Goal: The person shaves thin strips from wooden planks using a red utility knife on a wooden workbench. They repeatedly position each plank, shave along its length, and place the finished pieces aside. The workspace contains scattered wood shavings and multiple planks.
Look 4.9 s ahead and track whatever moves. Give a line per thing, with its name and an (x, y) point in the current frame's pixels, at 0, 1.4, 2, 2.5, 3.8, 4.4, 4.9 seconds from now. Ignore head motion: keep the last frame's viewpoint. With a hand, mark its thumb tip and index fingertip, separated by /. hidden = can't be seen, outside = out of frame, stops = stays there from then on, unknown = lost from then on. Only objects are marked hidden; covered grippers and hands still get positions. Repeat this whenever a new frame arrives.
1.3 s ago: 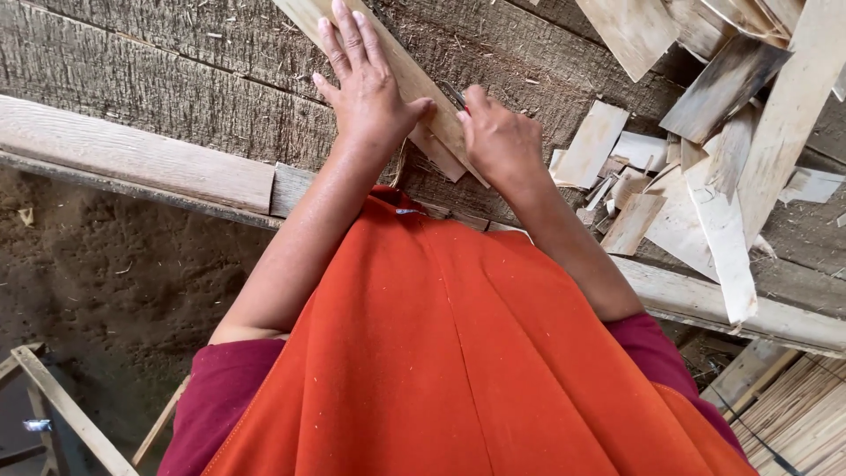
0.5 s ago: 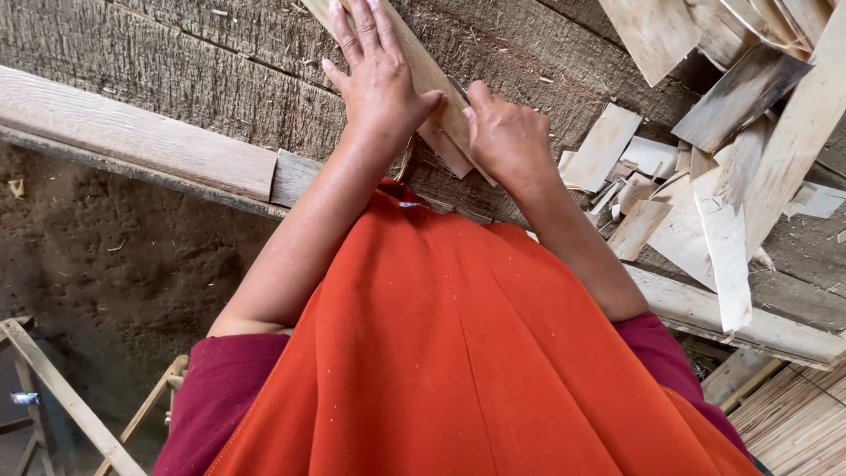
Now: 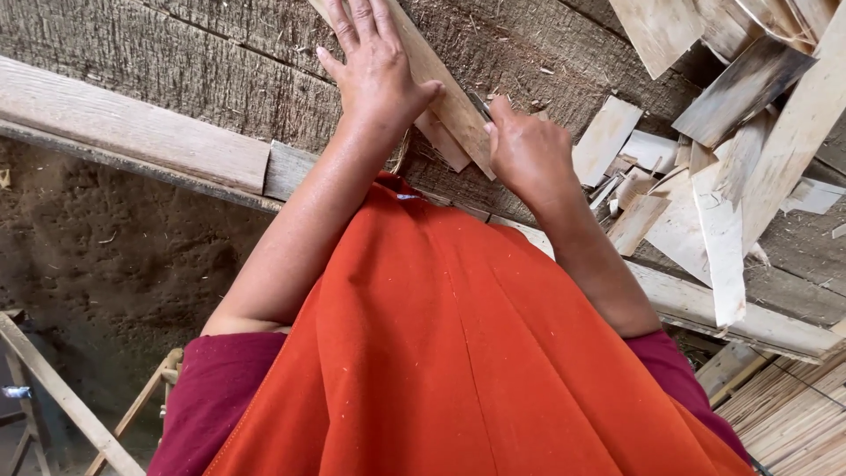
red utility knife: (486, 115) (481, 112) (498, 133) (508, 133) (496, 131) (520, 130) (484, 116)
left hand: (444, 88)/outside (442, 87)/outside (441, 86)/outside (442, 87)/(379, 6) (440, 87)/outside stops
right hand: (490, 124)/(501, 125) (483, 129)/(495, 129) (493, 149)/(510, 148) (510, 145)/(516, 145) (501, 151)/(512, 147) (520, 147)/(531, 132) (486, 132)/(499, 132)

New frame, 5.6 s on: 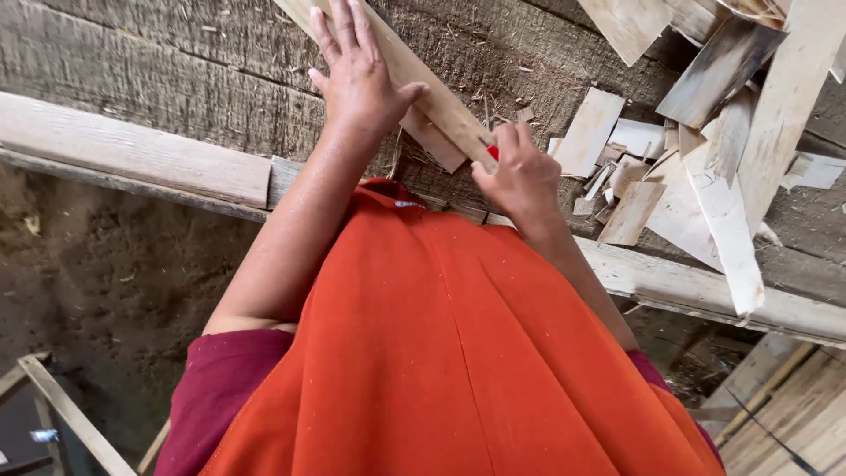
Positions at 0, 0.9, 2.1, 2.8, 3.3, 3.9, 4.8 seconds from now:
red utility knife: (493, 152) (484, 124) (511, 111) (494, 106) (480, 103) (465, 101) (518, 94)
narrow wooden guide strip: (403, 66) (478, 26) stops
pale veneer plank with dark edge: (434, 143) (434, 143) (306, 14) (339, 16) (369, 101) (388, 120) (258, 40)
left hand: (428, 85)/(350, 0) (386, 129)/(379, 116) (330, 76)/(332, 56) (343, 89)/(326, 36) (370, 61)/(372, 79) (380, 92)/(381, 116) (318, 16)/outside
right hand: (479, 159)/(501, 141) (472, 136)/(475, 128) (486, 106)/(494, 104) (457, 105)/(460, 87) (447, 91)/(446, 103) (449, 92)/(458, 96) (488, 94)/(514, 92)

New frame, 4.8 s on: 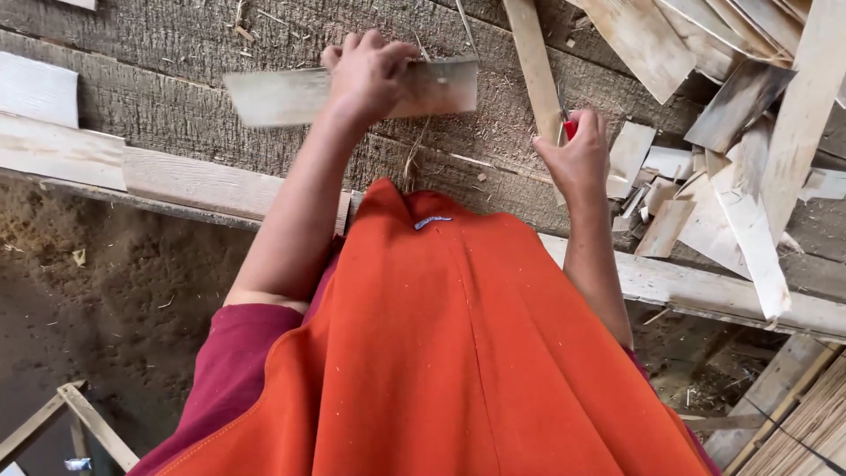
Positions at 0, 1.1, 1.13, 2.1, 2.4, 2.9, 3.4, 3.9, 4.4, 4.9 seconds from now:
red utility knife: (570, 128) (464, 157) (464, 158) (474, 86) (471, 71) (472, 71) (475, 133) (470, 127) (476, 85) (472, 76)
narrow wooden guide strip: (535, 73) (459, 82) (459, 83) (455, 94) (452, 87) (453, 77) (457, 88) (457, 87) (457, 89) (455, 66)
left hand: (401, 72)/(418, 53) (451, 115)/(449, 51) (451, 115)/(449, 51) (453, 121)/(453, 53) (455, 113)/(455, 50) (454, 111)/(456, 51) (453, 117)/(456, 47) (450, 118)/(453, 48) (453, 113)/(457, 47) (448, 106)/(457, 44)
right hand: (542, 129)/(565, 126) (447, 159)/(474, 138) (446, 160)/(474, 138) (476, 99)/(487, 77) (466, 87)/(473, 84) (450, 88)/(471, 91) (440, 142)/(479, 134) (441, 149)/(474, 138) (477, 96)/(482, 92) (469, 89)/(475, 88)

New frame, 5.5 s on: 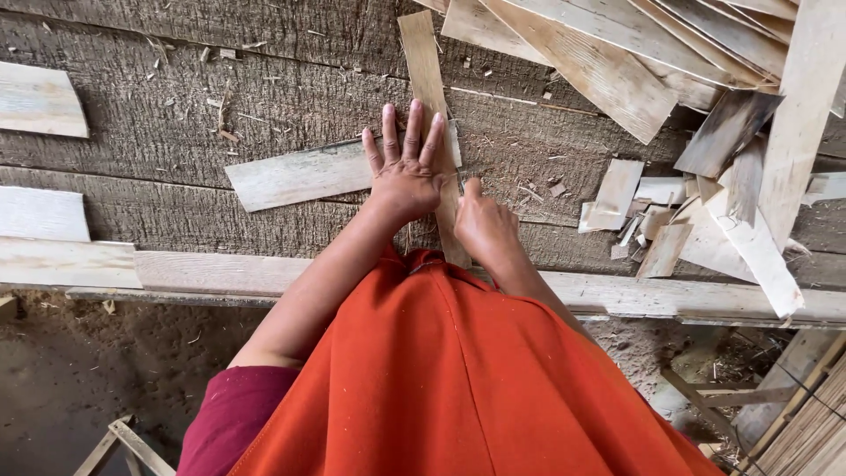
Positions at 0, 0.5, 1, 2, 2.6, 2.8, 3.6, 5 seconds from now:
red utility knife: (461, 189) (455, 140) (457, 152) (463, 179) (497, 170) (509, 167) (484, 175) outside
narrow wooden guide strip: (440, 139) (435, 135) (437, 135) (440, 137) (489, 117) (489, 113) (486, 126) (486, 126)
pale veneer plank with dark edge: (337, 169) (336, 172) (336, 171) (337, 171) (343, 159) (345, 150) (386, 92) outside
left hand: (445, 174)/(439, 116) (442, 174)/(438, 118) (443, 174)/(439, 118) (445, 176)/(441, 116) (425, 181)/(415, 115) (414, 174)/(426, 128) (388, 146)/(363, 127) (58, 69)/(34, 38)
right hand: (464, 200)/(465, 203) (453, 161)/(460, 155) (455, 172)/(461, 161) (460, 196)/(469, 184) (494, 193)/(517, 171) (490, 168)/(515, 153) (452, 194)/(472, 169) (144, 32)/outside

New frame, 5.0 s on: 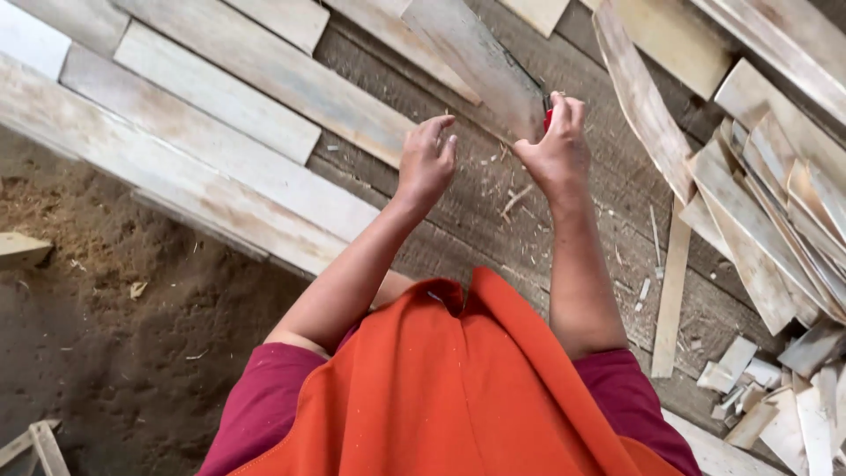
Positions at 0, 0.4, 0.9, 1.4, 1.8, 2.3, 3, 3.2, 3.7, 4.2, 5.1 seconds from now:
red utility knife: (549, 119) (544, 55) (535, 39) (570, 97) (569, 97) (569, 94) (557, 130) (545, 189) (671, 296) (755, 313) (658, 316)
pale veneer plank with dark edge: (476, 63) (469, 2) outside (478, 4) (478, 9) (479, 6) (500, 36) stops
tan wood-grain veneer plank: (743, 258) (743, 258) (743, 258) (743, 258) (743, 258) (743, 258) (743, 258) (743, 258) (743, 258) (752, 268) (558, 236)
left hand: (452, 139)/(453, 119) (422, 63)/(414, 12) (448, 20)/outside (448, 14)/outside (448, 23)/outside (449, 19)/outside (460, 54)/(453, 6) (503, 148)/(516, 142) (609, 289)/(614, 283) (709, 323)/(706, 306) (562, 247)/(558, 242)
right hand: (528, 145)/(555, 96) (523, 82)/(547, 38) (516, 63)/(539, 24) (540, 93)/(583, 87) (540, 92)/(576, 86) (541, 93)/(574, 85) (548, 126)/(554, 128) (535, 183)/(545, 183) (664, 296)/(673, 292) (764, 309)/(769, 310) (633, 311)/(639, 304)

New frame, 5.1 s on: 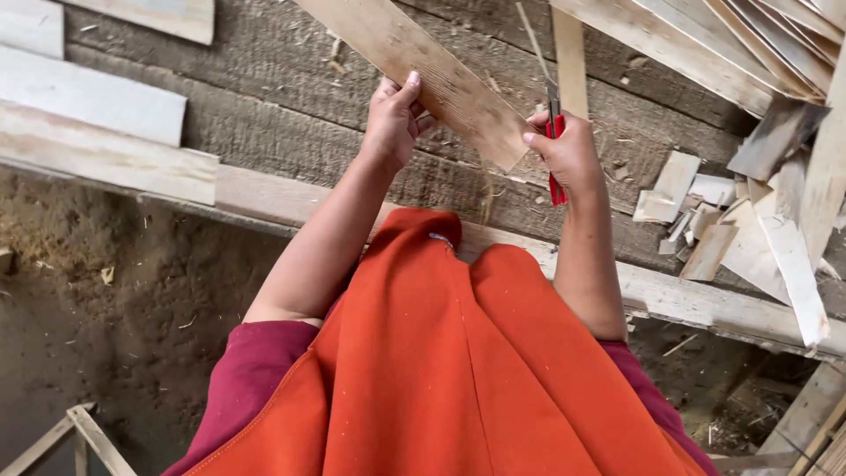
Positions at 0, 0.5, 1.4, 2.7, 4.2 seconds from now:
red utility knife: (555, 132) (467, 108) outside outside outside
tan wood-grain veneer plank: (416, 63) (371, 40) outside outside outside
left hand: (416, 74)/(417, 72) (389, 72)/(390, 63) outside outside outside
right hand: (525, 135)/(531, 124) (432, 136)/(453, 88) (290, 19)/outside outside outside

